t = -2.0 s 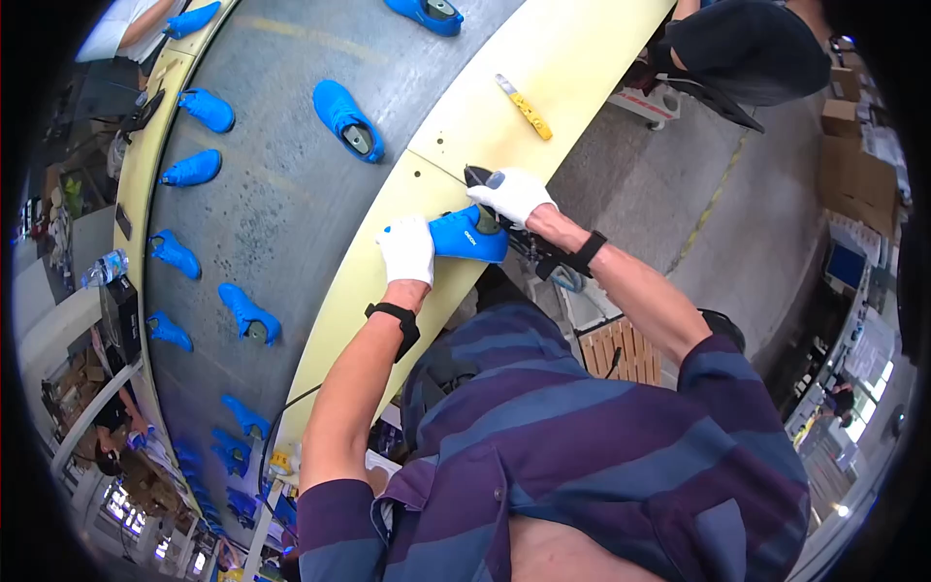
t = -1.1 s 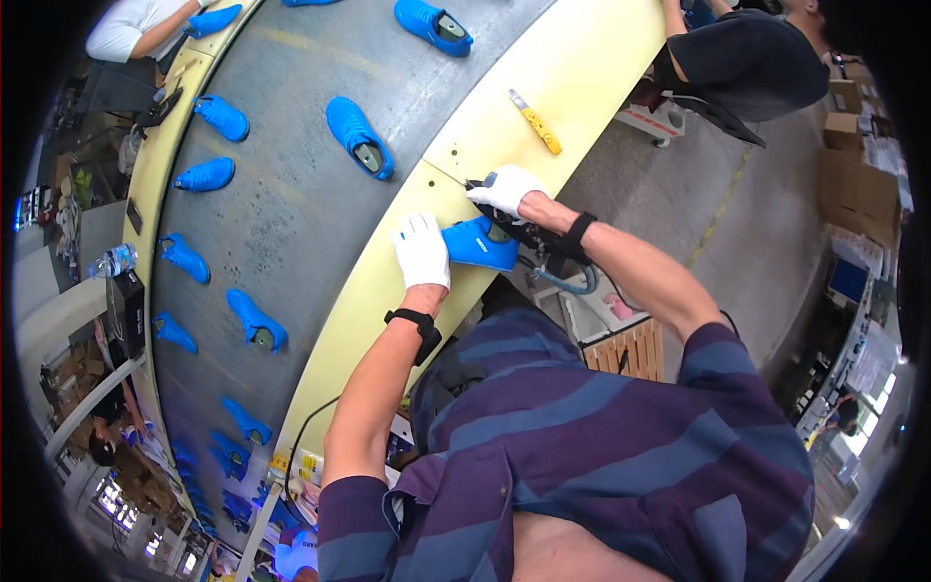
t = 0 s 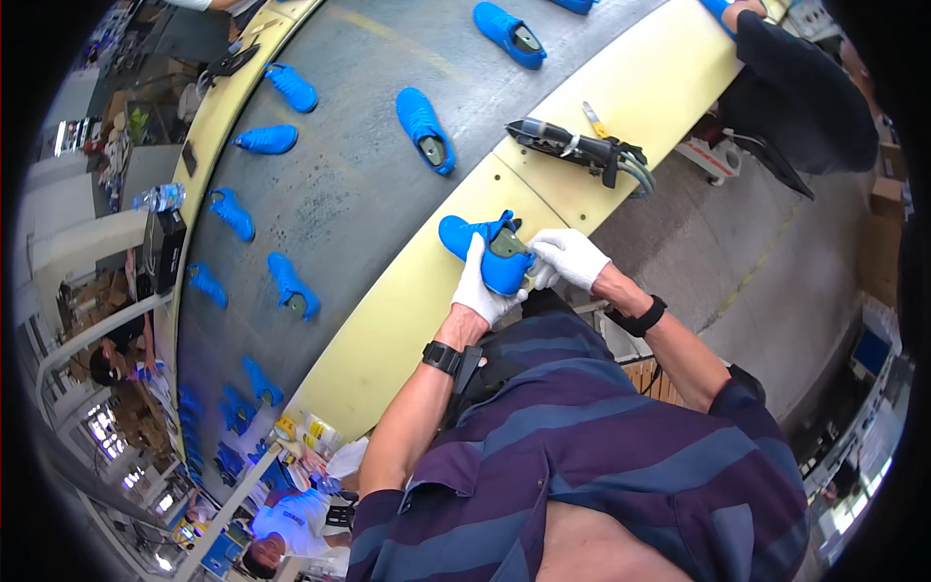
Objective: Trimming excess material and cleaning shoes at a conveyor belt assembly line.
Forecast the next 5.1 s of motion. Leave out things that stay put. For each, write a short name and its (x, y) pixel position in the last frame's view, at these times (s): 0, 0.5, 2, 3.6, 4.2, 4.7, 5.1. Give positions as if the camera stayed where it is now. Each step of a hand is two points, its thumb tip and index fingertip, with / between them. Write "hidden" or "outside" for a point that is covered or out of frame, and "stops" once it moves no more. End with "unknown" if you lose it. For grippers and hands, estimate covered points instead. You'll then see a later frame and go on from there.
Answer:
blue sneaker on a last: (487, 250) (434, 264) (322, 283) (427, 239) (445, 234) (445, 233) (435, 235)
left hand: (473, 231)/(514, 240) (419, 251)/(451, 257) (346, 319)/(320, 308) (441, 304)/(431, 299) (455, 279)/(432, 272) stops
right hand: (534, 248)/(530, 257) (437, 287)/(460, 278) (346, 309)/(353, 290) (425, 298)/(427, 296) (447, 273)/(441, 265) (482, 270)/(478, 255) (439, 270)/(431, 262)

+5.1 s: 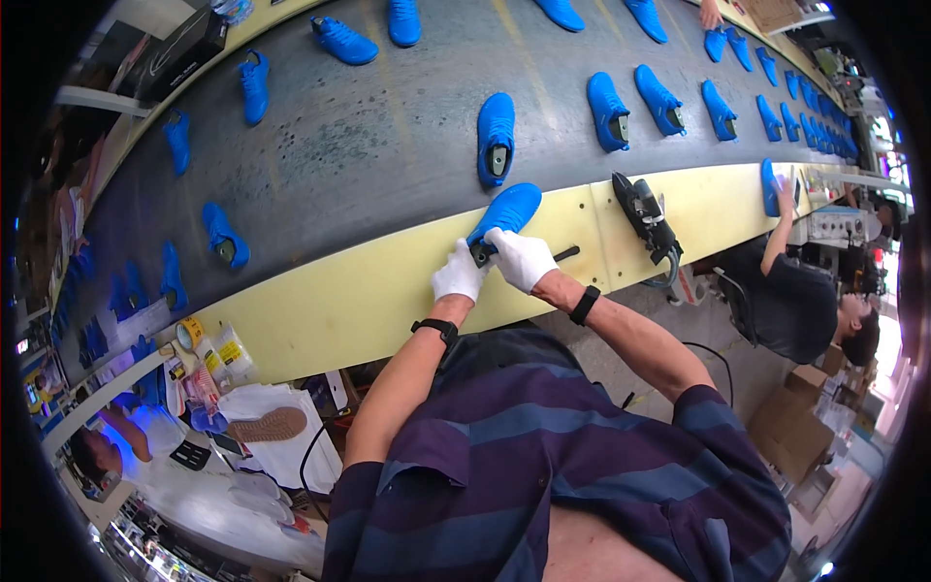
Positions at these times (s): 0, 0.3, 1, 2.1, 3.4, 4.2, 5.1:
blue sneaker on a last: (503, 220) (504, 217) (513, 207) (514, 205) (527, 217) (522, 249) (542, 259)
left hand: (490, 260)/(462, 249) (490, 260)/(464, 248) (495, 253)/(473, 248) (491, 252)/(474, 250) (502, 258)/(477, 250) (495, 247)/(497, 254) (531, 240)/(554, 248)
right hand: (497, 251)/(493, 240) (496, 252)/(501, 241) (504, 239)/(503, 234) (487, 240)/(492, 229) (507, 244)/(512, 233) (529, 260)/(525, 252) (637, 201)/(649, 191)

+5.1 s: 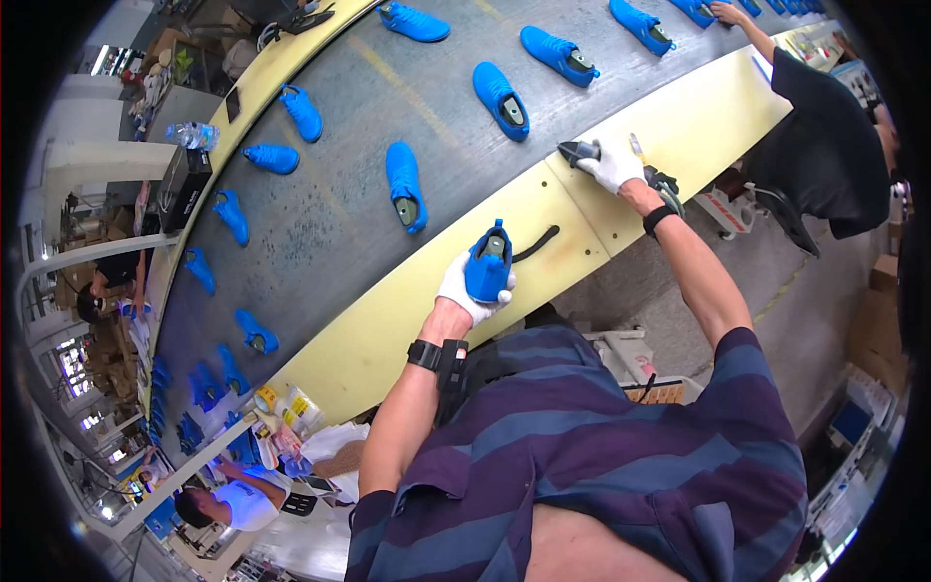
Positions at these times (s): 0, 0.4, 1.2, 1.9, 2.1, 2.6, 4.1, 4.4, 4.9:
blue sneaker on a last: (489, 263) (515, 253) (491, 256) (438, 270) (493, 274) (512, 251) (580, 242) stops
black handheld iron with hoses: (614, 167) (570, 244) (597, 202) (604, 192) (602, 194) (607, 198) (621, 251) (621, 276) (627, 255)
left hand: (473, 250)/(496, 250) (507, 227)/(528, 226) (474, 243)/(504, 240) (412, 275)/(466, 262) (463, 272)/(509, 274) (467, 240)/(498, 264) (560, 259)/(567, 224) (563, 256)/(569, 226) (567, 256)/(573, 227)
right hand: (583, 163)/(594, 146) (544, 257)/(552, 237) (559, 199)/(572, 190) (577, 172)/(595, 165) (575, 172)/(593, 165) (577, 174)/(596, 171) (621, 225)/(625, 236) (621, 249)/(625, 261) (628, 231)/(632, 242)

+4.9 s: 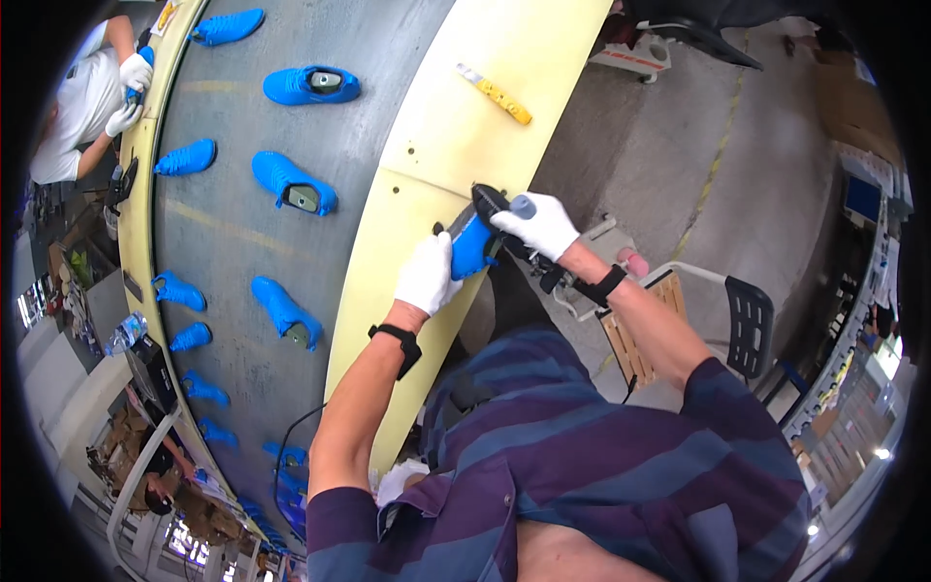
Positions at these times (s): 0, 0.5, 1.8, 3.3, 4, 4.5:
blue sneaker on a last: (470, 244) (470, 242) (444, 234) (439, 234) (422, 265) (341, 379)
black handheld iron with hoses: (516, 236) (546, 252) (514, 231) (515, 220) (539, 206) (453, 143)
left hand: (457, 267)/(445, 237) (452, 266)/(443, 246) (454, 256)/(441, 244) (452, 254)/(441, 247) (447, 276)/(436, 264) (396, 362)/(361, 345)
right hand: (499, 217)/(515, 217) (526, 233)/(542, 235) (485, 209)/(504, 217) (474, 192)/(497, 197) (492, 201)/(514, 195) (398, 170)/(400, 136)

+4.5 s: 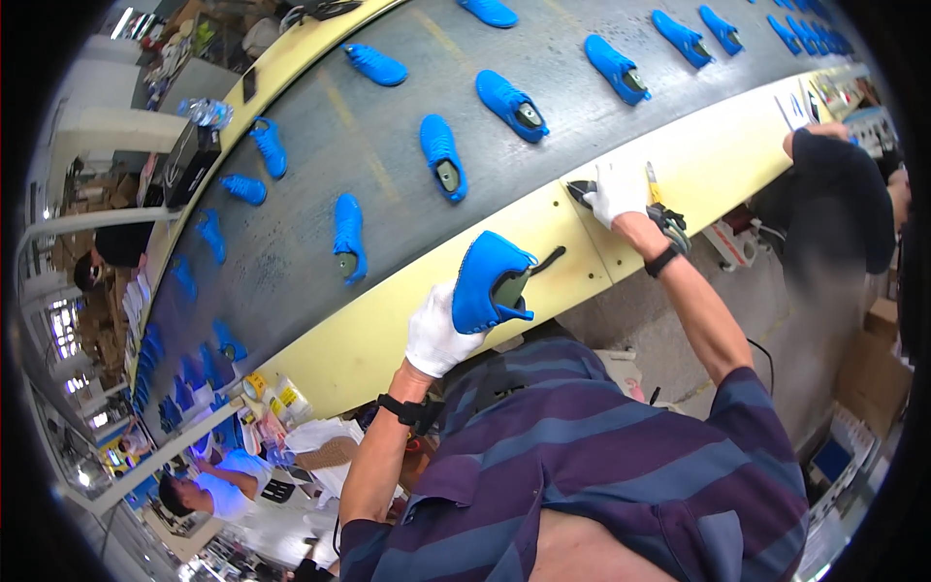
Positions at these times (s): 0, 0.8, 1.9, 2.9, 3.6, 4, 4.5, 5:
blue sneaker on a last: (489, 282) (299, 341) (228, 312) (225, 304) stops
blue sneaker on a last: (349, 237) (349, 237) (349, 237) (379, 257) (497, 254) (501, 240) stops
left hand: (485, 318)/(472, 283) (347, 322)/(384, 305) (286, 308)/(298, 307) (372, 285)/(355, 264) (473, 303)/(456, 281) (477, 292)/(462, 270) (485, 290)/(467, 277) (487, 287)/(468, 276)
right hand: (579, 193)/(595, 175) (427, 308)/(445, 290) (418, 350)/(420, 333) (471, 337)/(478, 324) (465, 296)/(467, 279) (468, 282)/(471, 271) (480, 279)/(484, 265) (478, 280)/(491, 274)

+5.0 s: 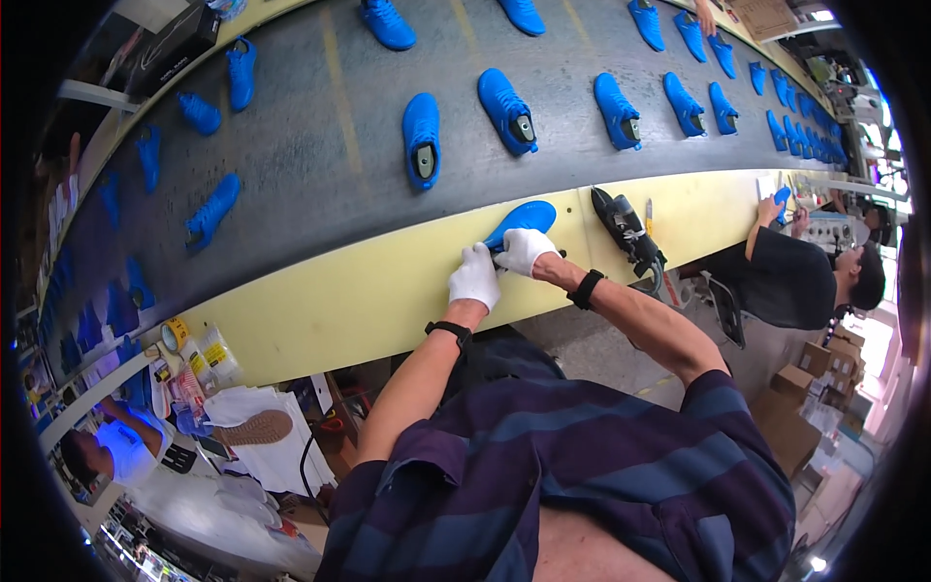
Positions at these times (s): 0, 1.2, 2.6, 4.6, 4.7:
blue sneaker on a last: (519, 226) (521, 224) (506, 240) (501, 261) (505, 260)
left hand: (496, 268)/(479, 253) (498, 266)/(481, 252) (470, 260)/(463, 247) (483, 246)/(510, 253) (486, 243)/(513, 251)
right hand: (497, 259)/(508, 256) (512, 258)/(509, 248) (531, 296)/(528, 292) (597, 226)/(606, 224) (600, 229)/(610, 228)

